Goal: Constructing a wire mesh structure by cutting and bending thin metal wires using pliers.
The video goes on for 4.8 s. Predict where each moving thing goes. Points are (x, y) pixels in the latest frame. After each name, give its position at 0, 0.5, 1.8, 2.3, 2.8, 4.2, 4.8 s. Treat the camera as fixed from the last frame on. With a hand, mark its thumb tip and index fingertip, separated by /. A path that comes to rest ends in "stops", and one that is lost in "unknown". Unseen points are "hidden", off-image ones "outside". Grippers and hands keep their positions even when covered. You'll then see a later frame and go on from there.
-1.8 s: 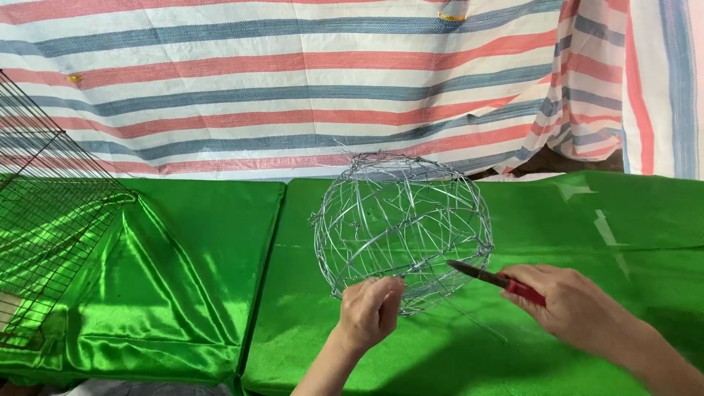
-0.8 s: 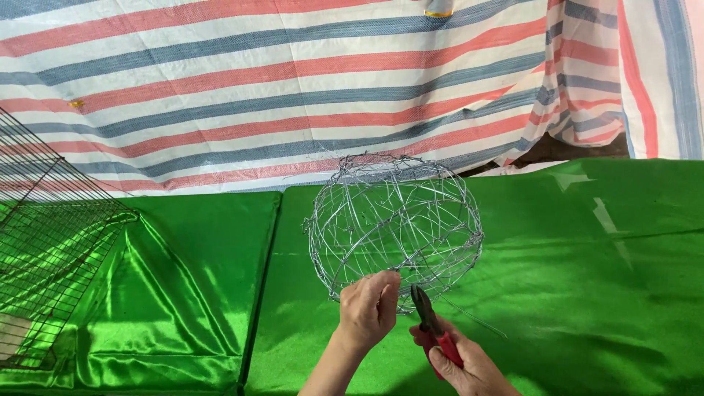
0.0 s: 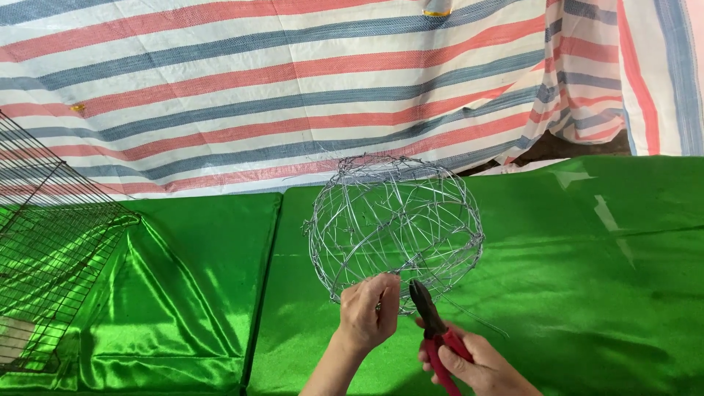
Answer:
silver wire mesh dome: (395, 233) (404, 236) (400, 235) (413, 240) (433, 250) (396, 224) (388, 220)
red-handled cutting pliers: (437, 328) (469, 334) (481, 319) (531, 304) (549, 312) (494, 232) (497, 207)
left hand: (394, 282)/(396, 285) (400, 299)/(406, 308) (434, 285)/(434, 268) (447, 297)/(460, 282) (469, 318)/(483, 313) (411, 240)/(407, 229) (404, 229)/(402, 218)
right hand: (437, 352)/(413, 327) (489, 343)/(460, 358) (474, 344)/(473, 303) (575, 314)/(529, 274) (600, 323)/(543, 311) (521, 211)/(474, 209) (544, 198)/(500, 184)

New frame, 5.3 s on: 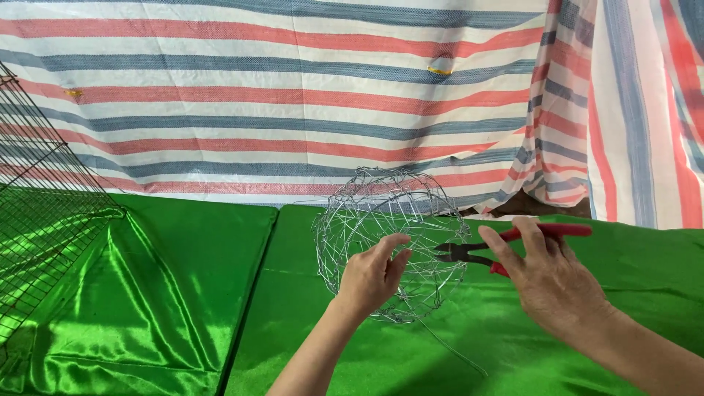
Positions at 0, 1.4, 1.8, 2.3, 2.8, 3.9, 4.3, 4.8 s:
silver wire mesh dome: (392, 244) (391, 246) (397, 249) (390, 247) (410, 262) (421, 268) stops
red-handled cutting pliers: (493, 251) (469, 243) (473, 240) (465, 327) (464, 386) outside hidden hidden
left hand: (407, 252)/(406, 243) (407, 260)/(409, 247) (408, 265)/(412, 248) (399, 269)/(403, 257) (405, 319)/(413, 325) (428, 334)/(425, 338) (422, 333)/(421, 339) (420, 332)/(418, 336)
right hand: (531, 264)/(487, 228) (504, 226)/(441, 222) (526, 236)/(449, 219) (470, 347)/(444, 325) outside/(440, 374) outside unknown

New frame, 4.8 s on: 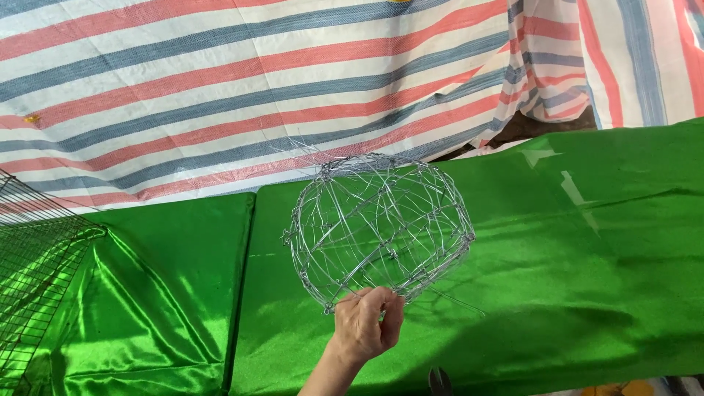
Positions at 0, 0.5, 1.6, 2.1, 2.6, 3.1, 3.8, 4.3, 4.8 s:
silver wire mesh dome: (381, 230) (382, 231) (385, 232) (391, 239) (407, 252) (419, 233) (431, 226) (411, 233) (414, 228)
red-handled cutting pliers: hidden hidden (449, 351) (465, 358) (496, 362) (490, 342) (492, 275) (458, 293) (535, 309)
left hand: (396, 295)/(391, 300) (395, 296)/(394, 304) (396, 302)/(397, 310) (400, 314)/(401, 325) (424, 347)/(415, 351) (420, 317)/(416, 319) (456, 260)/(438, 229) (430, 265)/(427, 262) (413, 262)/(432, 243)

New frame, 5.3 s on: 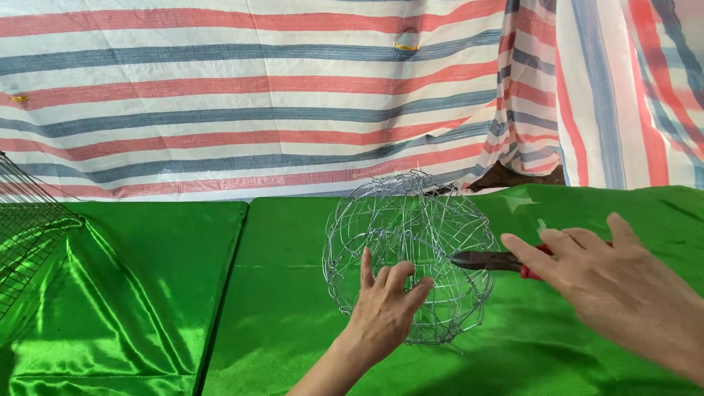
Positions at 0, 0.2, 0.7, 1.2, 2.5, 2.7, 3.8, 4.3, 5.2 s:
red-handled cutting pliers: (523, 263) (518, 266) (515, 274) (512, 281) (513, 290) (519, 287) (522, 290) (523, 289) (516, 287)
left hand: (402, 295)/(429, 277) (403, 296)/(429, 279) (406, 301)/(435, 285) (407, 303)/(436, 287) (411, 305)/(438, 294) stops
right hand: (584, 266)/(510, 235) (571, 268)/(505, 236) (560, 269)/(505, 239) (554, 279)/(514, 269) (579, 290)/(502, 266) (585, 289)/(506, 256) (583, 296)/(515, 255) (570, 286)/(529, 251) (548, 275)/(533, 247)

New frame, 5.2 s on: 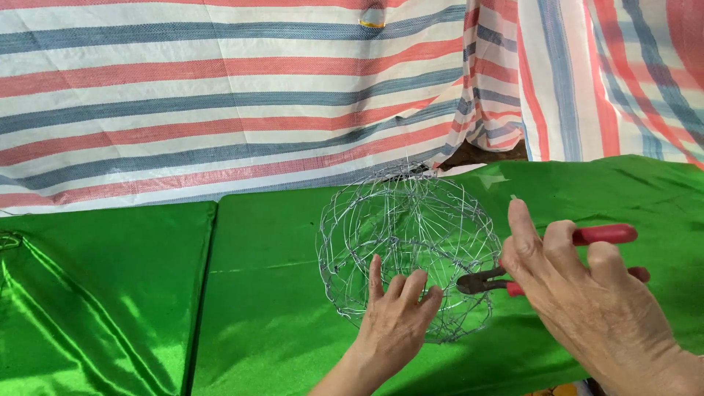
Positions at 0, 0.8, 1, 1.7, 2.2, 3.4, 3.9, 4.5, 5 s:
red-handled cutting pliers: (517, 276) (517, 283) (535, 299) (534, 333) (544, 341) (578, 301) (548, 289) (541, 291) (538, 296)
left hand: (412, 302)/(434, 289) (408, 301)/(430, 288) (409, 299)/(429, 288) (408, 300)/(428, 287) (412, 300)/(425, 288) (417, 306)/(434, 294) (421, 309)/(441, 295) stops
right hand: (549, 262)/(532, 235) (579, 264)/(553, 235) (596, 298)/(547, 279) (553, 387)/(528, 366) (551, 390)/(548, 380) (577, 335)/(559, 281) (581, 297)/(562, 286) (565, 292)/(549, 276) (534, 283)/(553, 284)

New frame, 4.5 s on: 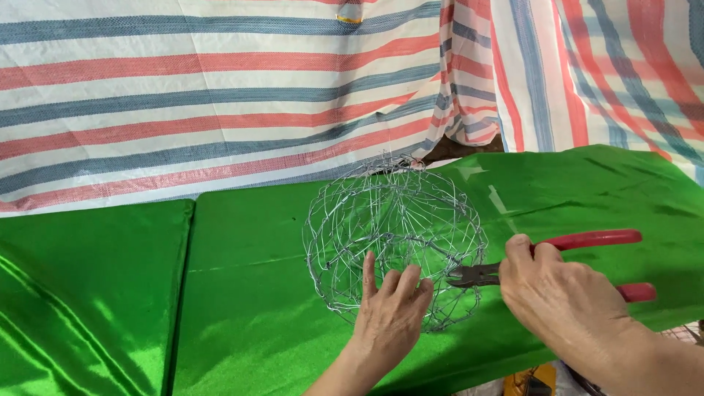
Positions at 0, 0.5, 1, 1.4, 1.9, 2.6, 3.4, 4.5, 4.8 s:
red-handled cutting pliers: (517, 272) (514, 276) (508, 273) (509, 275) (510, 287) (501, 291) (517, 285) (497, 289) (479, 285)
left hand: (408, 297)/(425, 284) (406, 298)/(423, 285) (404, 301)/(420, 287) (432, 306)/(420, 290) (433, 302)/(422, 292) (425, 291)/(418, 289) (431, 293)/(424, 292) (418, 266)/(407, 275) (408, 271)/(402, 285)
right hand: (539, 271)/(524, 257) (510, 264)/(528, 264) (503, 266)/(515, 255) (485, 288)/(508, 254) (509, 267)/(500, 263) (494, 263)/(502, 272) (523, 271)/(477, 239) (504, 296)/(490, 279) (480, 287)/(471, 278)

